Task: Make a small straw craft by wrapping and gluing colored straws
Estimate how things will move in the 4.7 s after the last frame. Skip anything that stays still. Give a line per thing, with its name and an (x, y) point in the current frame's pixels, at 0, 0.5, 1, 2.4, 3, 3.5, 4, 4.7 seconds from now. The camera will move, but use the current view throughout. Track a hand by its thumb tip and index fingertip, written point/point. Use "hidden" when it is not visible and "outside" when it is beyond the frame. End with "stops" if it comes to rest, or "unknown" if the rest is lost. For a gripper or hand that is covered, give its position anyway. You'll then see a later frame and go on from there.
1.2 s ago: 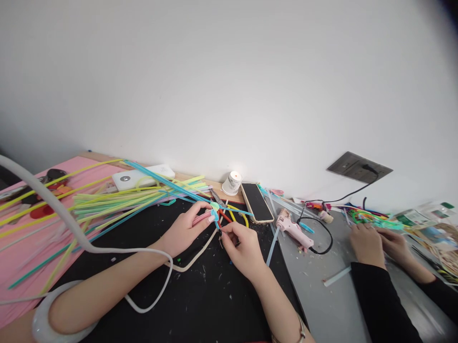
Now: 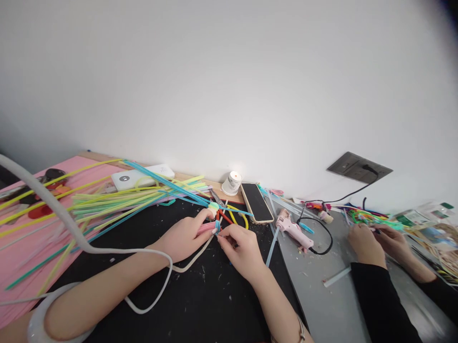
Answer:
pink and blue straw craft: (211, 227) (212, 228) (212, 229) (212, 241) (210, 229) (212, 229) stops
left hand: (213, 228)/(215, 223) (213, 230)/(216, 223) (213, 231)/(216, 225) (213, 245)/(202, 246) (215, 233)/(204, 239) stops
right hand: (221, 236)/(219, 242) (221, 236)/(218, 241) (220, 235)/(218, 242) (220, 233)/(220, 237) (222, 232)/(216, 220) (222, 234)/(215, 220) (223, 234)/(218, 216) (219, 237)/(214, 242)

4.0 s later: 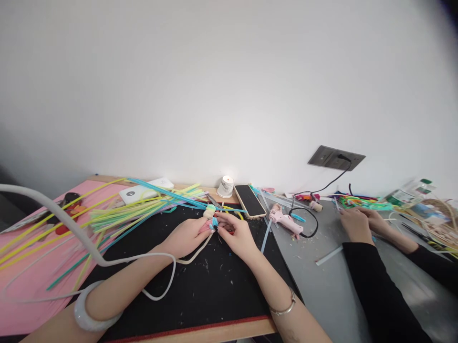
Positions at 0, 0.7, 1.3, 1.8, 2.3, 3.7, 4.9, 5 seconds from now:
pink hot glue gun: (286, 220) (286, 220) (278, 214) (280, 211) (270, 200) (237, 225) stops
right hand: (219, 228)/(214, 214) (216, 230)/(211, 233) (281, 216)/(282, 206) (281, 218)/(286, 213) (260, 205)/(259, 205) (234, 233)/(232, 230) stops

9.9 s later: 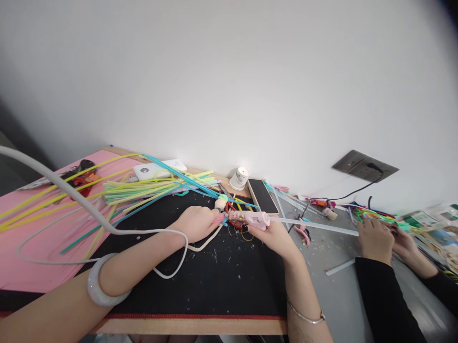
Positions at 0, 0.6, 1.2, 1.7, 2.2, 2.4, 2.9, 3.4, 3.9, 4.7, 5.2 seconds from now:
pink hot glue gun: (250, 219) (251, 219) (278, 201) (295, 213) (291, 218) (383, 217) stops
left hand: (222, 217)/(212, 222) (224, 218)/(214, 219) (225, 218)/(214, 219) (224, 220)/(214, 220) (226, 219)/(214, 221) (226, 219)/(215, 221) (226, 219)/(215, 221) (225, 219)/(216, 221) (227, 223)/(216, 224) (227, 223)/(219, 225) (228, 225)/(223, 223)
right hand: (249, 226)/(242, 219) (249, 226)/(242, 219) (272, 207)/(272, 204) (294, 221)/(298, 217) (298, 216)/(302, 207) (281, 206)/(281, 199) (230, 226)/(233, 224) (234, 222)/(234, 220) (235, 220)/(236, 218) stops

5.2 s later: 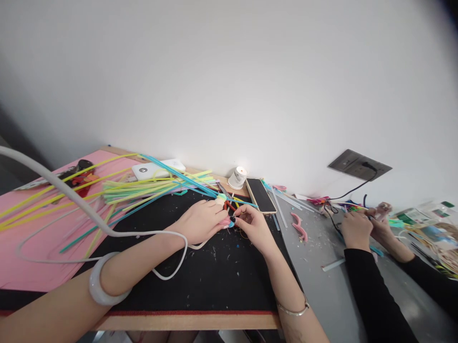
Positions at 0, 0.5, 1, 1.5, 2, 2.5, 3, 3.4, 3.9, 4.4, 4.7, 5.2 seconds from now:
pink and blue straw craft: (227, 223) (227, 221) (226, 219) (225, 217) (225, 216) (224, 216) stops
left hand: (226, 223)/(222, 222) (227, 226)/(222, 221) (228, 221)/(224, 219) (227, 219)/(225, 214) (225, 218)/(225, 210) (223, 218)/(225, 207) (225, 218)/(220, 215) (224, 218)/(218, 218) (224, 222)/(220, 216) (223, 220)/(219, 215) (223, 221)/(218, 217) (223, 220)/(216, 219)
right hand: (233, 218)/(236, 215) (231, 220)/(228, 215) (235, 215)/(229, 216) (232, 228)/(227, 213) (233, 227)/(225, 211) (231, 227)/(225, 209) (235, 222)/(228, 208) (234, 221)/(228, 210) stops

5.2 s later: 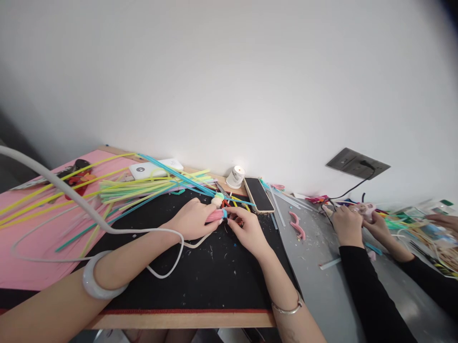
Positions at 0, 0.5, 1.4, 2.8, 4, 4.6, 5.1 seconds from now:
right hand: (230, 221)/(222, 211) (237, 211)/(232, 217) (234, 223)/(233, 220) (240, 228)/(235, 233) (236, 219)/(231, 226) (234, 216)/(231, 218) (235, 217)/(231, 220)

